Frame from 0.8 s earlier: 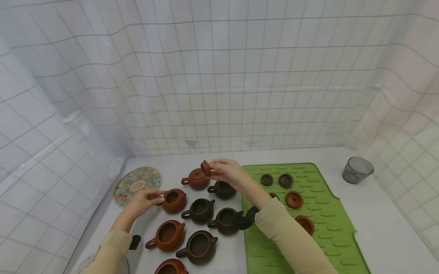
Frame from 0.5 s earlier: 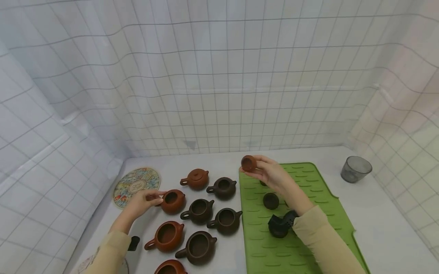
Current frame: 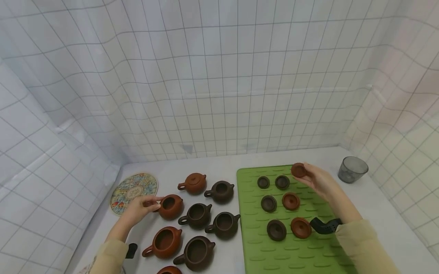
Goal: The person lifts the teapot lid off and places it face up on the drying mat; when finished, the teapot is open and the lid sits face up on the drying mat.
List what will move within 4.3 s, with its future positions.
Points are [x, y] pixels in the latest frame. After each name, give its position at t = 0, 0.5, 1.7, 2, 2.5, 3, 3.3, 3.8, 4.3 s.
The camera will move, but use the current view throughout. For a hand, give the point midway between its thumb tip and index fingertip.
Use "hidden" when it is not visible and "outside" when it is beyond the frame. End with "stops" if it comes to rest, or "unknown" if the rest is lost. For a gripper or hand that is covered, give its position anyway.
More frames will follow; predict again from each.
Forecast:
small red clay teapot lid: [298, 170] [305, 179] stops
small red clay teapot lid: [195, 180] [195, 180] [195, 180] [195, 180] [195, 180] [192, 180] [191, 180] [191, 179] [205, 166]
left hand: [156, 203] [155, 202] [156, 195] [165, 183] [178, 181] stops
right hand: [292, 163] [299, 172] [296, 168] [265, 157] [197, 169] [184, 176] [183, 179] [187, 178] [200, 164]

